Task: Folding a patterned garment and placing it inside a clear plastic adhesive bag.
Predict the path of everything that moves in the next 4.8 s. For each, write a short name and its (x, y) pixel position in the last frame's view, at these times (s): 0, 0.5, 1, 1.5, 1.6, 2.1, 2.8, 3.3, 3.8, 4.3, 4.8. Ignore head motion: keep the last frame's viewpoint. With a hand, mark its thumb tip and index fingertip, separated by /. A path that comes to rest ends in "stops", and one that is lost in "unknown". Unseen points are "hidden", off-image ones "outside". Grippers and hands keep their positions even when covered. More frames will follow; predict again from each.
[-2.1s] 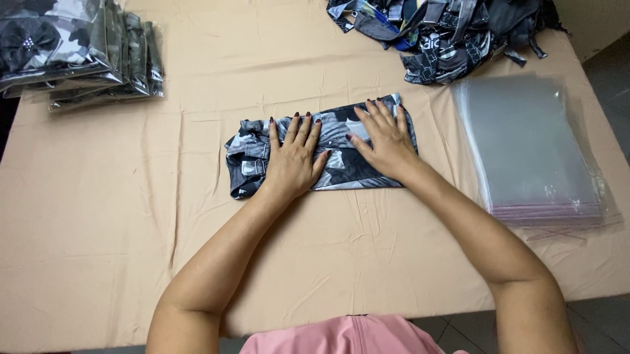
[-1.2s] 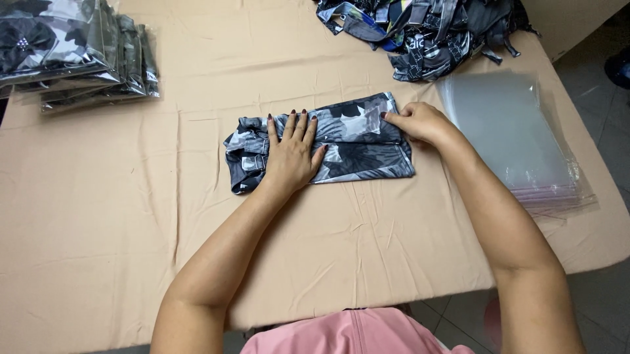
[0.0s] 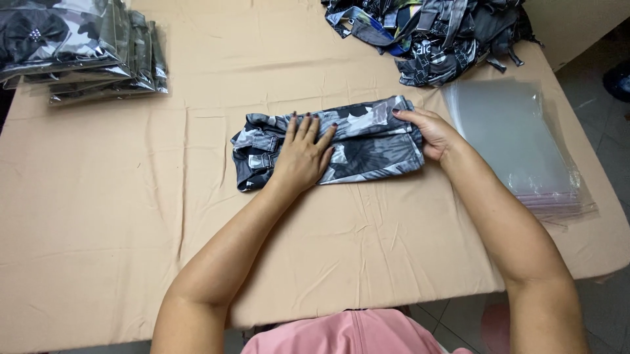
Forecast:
grey patterned garment with fabric flower: (330, 146) (335, 135) (340, 137) (297, 146) (295, 145) (298, 143) stops
left hand: (335, 149)/(335, 127) (336, 147)/(338, 130) (342, 146)/(342, 138) (233, 96)/(257, 93) (221, 99)/(238, 94) (299, 133)/(297, 104) (299, 137)/(292, 113) stops
right hand: (394, 113)/(390, 111) (399, 103)/(394, 84) (369, 98)/(367, 74) (276, 113)/(283, 83) (266, 121)/(273, 92) (325, 124)/(312, 99) (303, 142)/(301, 116) stops

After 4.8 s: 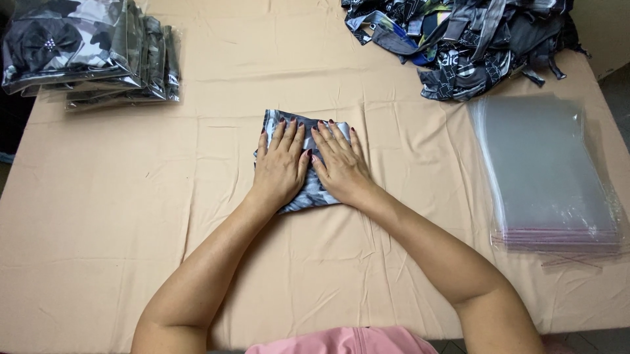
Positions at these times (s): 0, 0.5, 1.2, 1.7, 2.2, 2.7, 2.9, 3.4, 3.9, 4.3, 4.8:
grey patterned garment with fabric flower: (309, 161) (309, 161) (317, 160) (319, 158) (316, 155) (316, 146) (315, 144) (310, 152) (321, 150) (327, 157) (322, 151)
left hand: (310, 153)/(303, 127) (309, 153)/(303, 126) (315, 150)/(306, 125) (333, 215)/(349, 169) (332, 191)/(343, 160) (327, 174)/(334, 153) (308, 141)/(310, 129) (273, 126)/(278, 121) (291, 154)/(282, 137) (287, 155)/(262, 113) (313, 138)/(306, 114)
right hand: (313, 158)/(311, 130) (313, 157)/(312, 130) (352, 120)/(344, 113) (395, 101)/(376, 104) (394, 101)/(375, 105) (392, 102)/(374, 107) (387, 104)/(374, 106) (341, 139)/(332, 117) (337, 123)/(341, 116) (345, 146)/(357, 117) (322, 134)/(322, 109)

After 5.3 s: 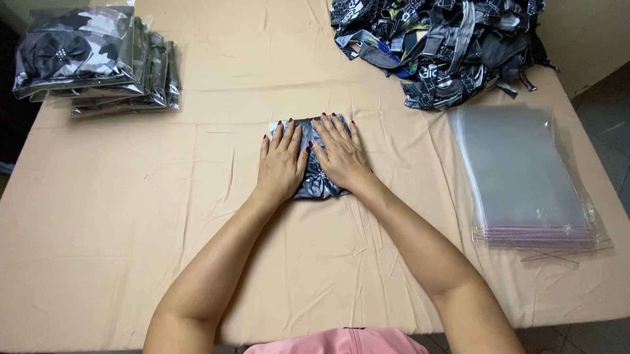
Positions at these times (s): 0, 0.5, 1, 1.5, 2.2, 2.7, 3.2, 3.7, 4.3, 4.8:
clear plastic adhesive bag: hidden hidden hidden hidden (532, 174) (530, 172) (531, 174) (525, 170) (412, 163) (323, 160)
left hand: (307, 151)/(300, 129) (307, 152)/(300, 128) (307, 151)/(301, 128) (307, 150)/(301, 128) (309, 150)/(302, 128) (309, 150)/(303, 127) (310, 150)/(304, 127) (310, 149)/(304, 127) (310, 150)/(303, 127) (271, 129)/(285, 119)
right hand: (313, 145)/(314, 122) (314, 145)/(313, 123) (328, 135)/(321, 115) (443, 131)/(467, 109) (465, 131)/(465, 132) (464, 133)/(464, 134) (464, 136)/(463, 139) (466, 129)/(464, 133) (358, 119)/(358, 115) (285, 119)/(282, 114)

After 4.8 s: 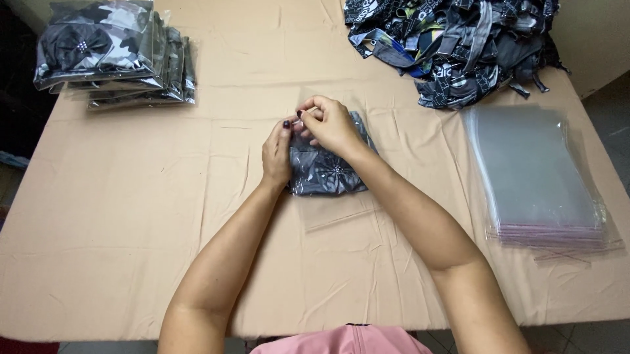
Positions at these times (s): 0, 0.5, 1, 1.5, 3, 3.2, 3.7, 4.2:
clear plastic adhesive bag: (337, 157) (317, 147) (322, 157) (324, 159) (325, 172) (324, 172) (318, 173) (319, 176)
left hand: (286, 125)/(299, 115) (274, 124)/(276, 107) (284, 132)/(292, 119) (273, 114)/(278, 107) (274, 112)/(275, 110) (272, 112)/(274, 111) (257, 110)/(260, 110) (257, 113)/(260, 113)
right hand: (300, 115)/(297, 111) (366, 111)/(368, 93) (366, 115)/(367, 99) (366, 114)/(367, 109) (365, 114)/(366, 110) (365, 112)/(365, 110) (371, 127)/(370, 121) (352, 139)/(365, 145)

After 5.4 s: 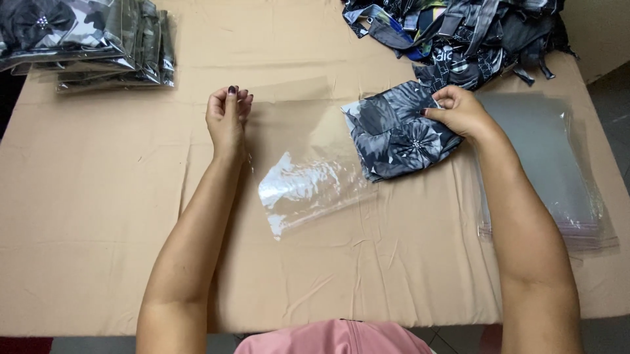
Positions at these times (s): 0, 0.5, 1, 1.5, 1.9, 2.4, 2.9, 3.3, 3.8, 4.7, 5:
grey patterned garment with fabric flower: (404, 131) (402, 125) (399, 120) (398, 110) (387, 107) (394, 104) (400, 102) (391, 99) (355, 111) stops
clear plastic adhesive bag: (303, 155) (301, 140) (301, 140) (301, 140) (295, 139) (297, 128) (297, 116) (301, 116) (297, 113) (291, 108) (294, 105)
left hand: (232, 89)/(233, 89) (334, 127)/(353, 107) (362, 140)/(370, 128) (370, 133)/(375, 119) (313, 204)/(315, 166) (299, 181)/(298, 175) (304, 172)/(302, 162) (304, 167)/(307, 161) (300, 165)/(301, 162) (284, 155)/(286, 149) (278, 158)/(285, 142)
right hand: (421, 113)/(430, 98) (418, 113)/(430, 93) (417, 117)/(423, 81) (375, 152)/(388, 125) (392, 138)/(396, 121) (407, 127)/(410, 112) (410, 125)/(414, 110) (407, 115)/(409, 103) (374, 129)/(373, 116) stops

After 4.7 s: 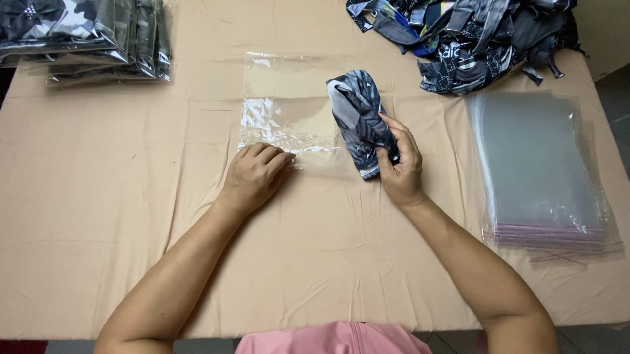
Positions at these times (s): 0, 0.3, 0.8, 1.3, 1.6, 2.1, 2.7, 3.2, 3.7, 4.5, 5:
grey patterned garment with fabric flower: (361, 123) (362, 123) (369, 119) (358, 134) (334, 174) (344, 149) (356, 131) (364, 126) (366, 141) (341, 141) (342, 144)
clear plastic adhesive bag: (294, 115) (296, 112) (302, 111) (301, 93) (310, 95) (308, 97) (304, 88) (313, 94) (335, 112) (326, 111) (327, 115)
left hand: (286, 163)/(288, 157) (280, 166)/(288, 150) (278, 149)/(286, 136) (295, 119)/(296, 101) (296, 111)/(300, 88) (295, 118)/(303, 105) (303, 128)/(315, 105) (345, 153)/(353, 119) (348, 172)/(351, 125) (321, 167)/(328, 134) (321, 170)/(332, 140)
right hand: (378, 142)/(380, 131) (378, 143)/(380, 132) (389, 140)/(389, 126) (389, 166)/(393, 157) (365, 192)/(362, 180) (372, 163)/(369, 153) (384, 154)/(380, 140) (383, 157)/(381, 131) (378, 161)/(377, 136) (331, 184)/(350, 137) (345, 193)/(338, 162)

